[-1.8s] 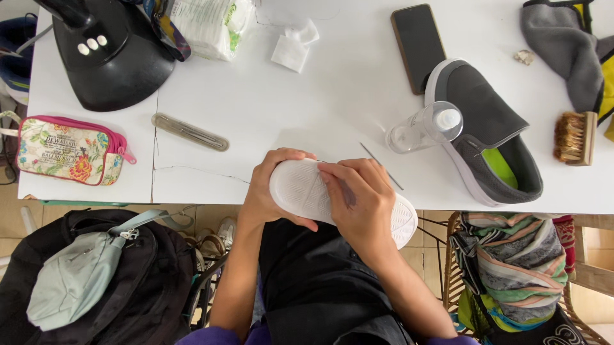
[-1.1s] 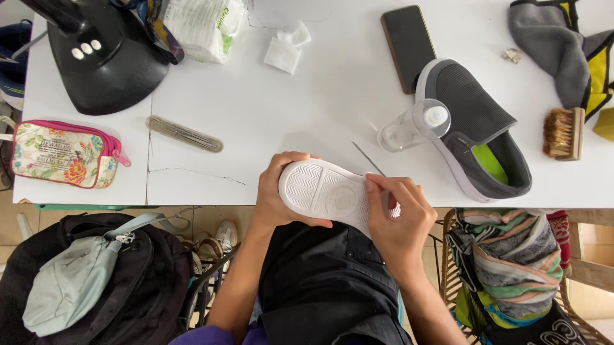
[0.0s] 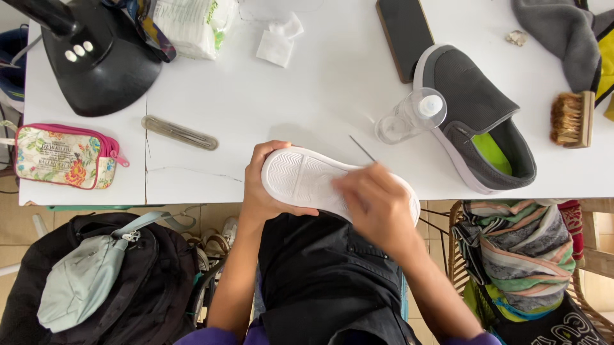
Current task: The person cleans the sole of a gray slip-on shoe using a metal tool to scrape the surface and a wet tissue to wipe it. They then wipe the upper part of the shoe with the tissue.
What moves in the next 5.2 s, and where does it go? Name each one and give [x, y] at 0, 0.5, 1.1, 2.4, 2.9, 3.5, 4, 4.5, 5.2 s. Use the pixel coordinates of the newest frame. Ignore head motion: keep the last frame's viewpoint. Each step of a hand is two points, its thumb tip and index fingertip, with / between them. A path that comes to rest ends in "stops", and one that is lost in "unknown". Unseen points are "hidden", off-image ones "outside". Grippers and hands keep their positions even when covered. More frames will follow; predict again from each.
gray slip-on shoe with white sole: [336, 187] [334, 181] [332, 186] [329, 180] [333, 182] [331, 179] [332, 183] [326, 178] [328, 175]
left hand: [318, 212]/[282, 146] [312, 205]/[274, 142] [308, 204]/[268, 145] [304, 202]/[265, 140] [307, 202]/[270, 139] [306, 201]/[268, 139] [307, 202]/[272, 139] [302, 196]/[267, 133] [302, 194]/[267, 129]
right hand: [341, 183]/[336, 185] [337, 210]/[333, 214] [370, 164]/[366, 162] [348, 209]/[346, 211] [363, 221]/[358, 228] [342, 204]/[339, 209] [361, 206]/[358, 209] [351, 204]/[350, 204] [352, 199]/[351, 199]

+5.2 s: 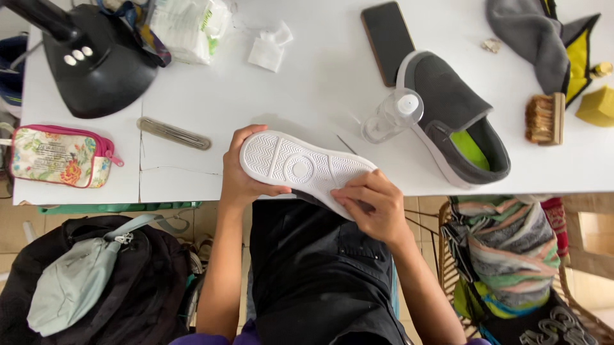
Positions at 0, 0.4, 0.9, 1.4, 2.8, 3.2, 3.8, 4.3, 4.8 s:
small white wet tissue: hidden hidden hidden hidden hidden [396, 190] [385, 189] [374, 188] [396, 170]
left hand: [290, 191]/[257, 129] [292, 189]/[260, 128] [294, 184]/[261, 128] [330, 201]/[313, 141] [342, 208]/[311, 146] [343, 202]/[308, 144] stops
right hand: [338, 195]/[336, 195] [336, 193]/[335, 192] [336, 193]/[335, 193] [335, 184]/[331, 184] [386, 170]/[385, 169] [373, 165]/[371, 170] [320, 187]/[321, 191] [344, 184]/[343, 194] [367, 162]/[361, 168]

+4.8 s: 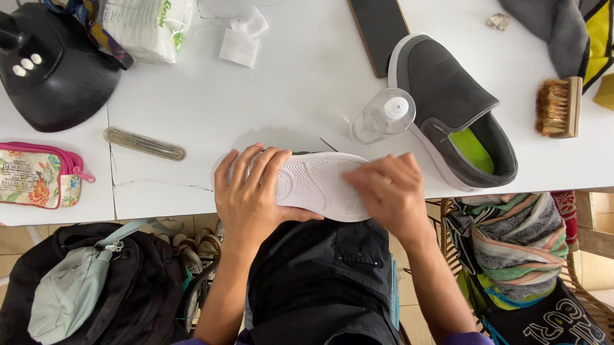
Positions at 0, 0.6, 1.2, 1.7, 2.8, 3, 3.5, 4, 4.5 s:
small white wet tissue: [387, 180] [329, 221] [321, 216] hidden hidden hidden hidden hidden hidden
right hand: [353, 172]/[347, 179] [335, 218]/[330, 225] [325, 214]/[326, 227] [337, 180]/[336, 182] stops

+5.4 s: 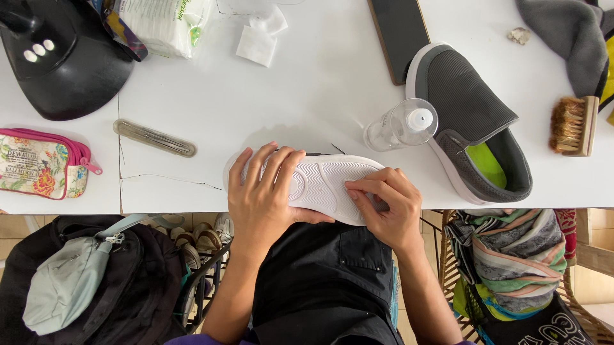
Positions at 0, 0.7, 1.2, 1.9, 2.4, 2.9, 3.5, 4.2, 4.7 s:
small white wet tissue: hidden hidden [405, 201] [416, 196] [416, 195] [415, 199] [417, 202] hidden hidden
right hand: [352, 185]/[350, 185] [352, 186]/[351, 186] [381, 178]/[374, 184] [390, 174]/[385, 175] [388, 174]/[385, 175] [392, 175]/[384, 180] [393, 180]/[386, 183] [359, 213]/[358, 216] [358, 214]/[357, 215]

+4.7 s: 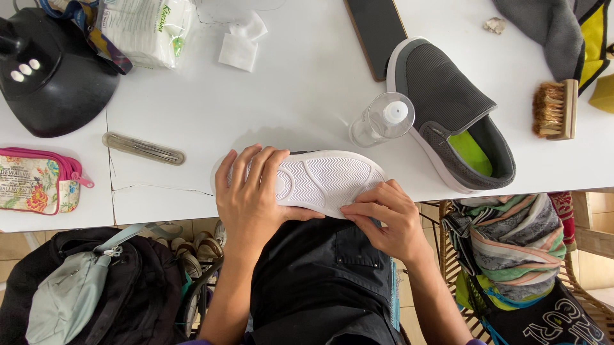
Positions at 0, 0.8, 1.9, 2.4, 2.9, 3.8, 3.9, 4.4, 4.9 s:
small white wet tissue: hidden hidden [409, 183] [401, 177] [416, 196] [412, 204] [405, 189] hidden hidden
right hand: [345, 210]/[345, 211] [349, 211]/[342, 215] [380, 158]/[378, 159] [372, 155]/[370, 156] [384, 174]/[381, 176] [387, 174]/[382, 177] [379, 162]/[375, 165] [382, 201]/[380, 206] [389, 196]/[387, 196]

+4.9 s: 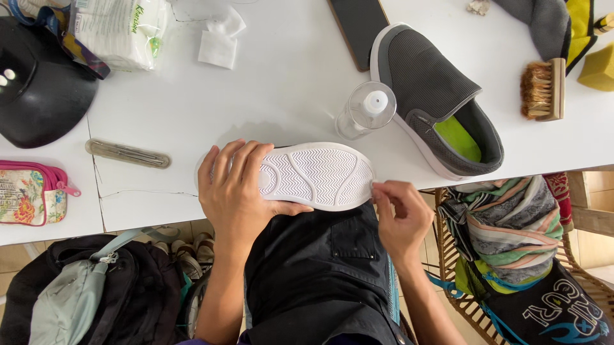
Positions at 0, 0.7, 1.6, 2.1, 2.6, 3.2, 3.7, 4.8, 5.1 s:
gray slip-on shoe with white sole: [286, 175] [288, 179] [288, 175] [285, 176] [282, 173] [284, 198] [289, 206] [282, 205] [284, 205]
small white wet tissue: hidden hidden [381, 220] hidden hidden hidden hidden [189, 252] [215, 252]
left hand: [316, 211]/[271, 148] [316, 208]/[269, 150] [316, 210]/[268, 149] [315, 215]/[266, 151] [262, 202]/[207, 131] [277, 236]/[230, 185] [278, 234]/[238, 194] [269, 228]/[245, 192] [273, 234]/[240, 188]
right hand: [378, 187]/[375, 187] [349, 203]/[348, 209] [366, 194]/[364, 199] [382, 161]/[379, 160] [378, 169]/[380, 162] [362, 158]/[363, 154] [223, 222]/[215, 220] [188, 260]/[186, 253] [221, 250]/[218, 261]

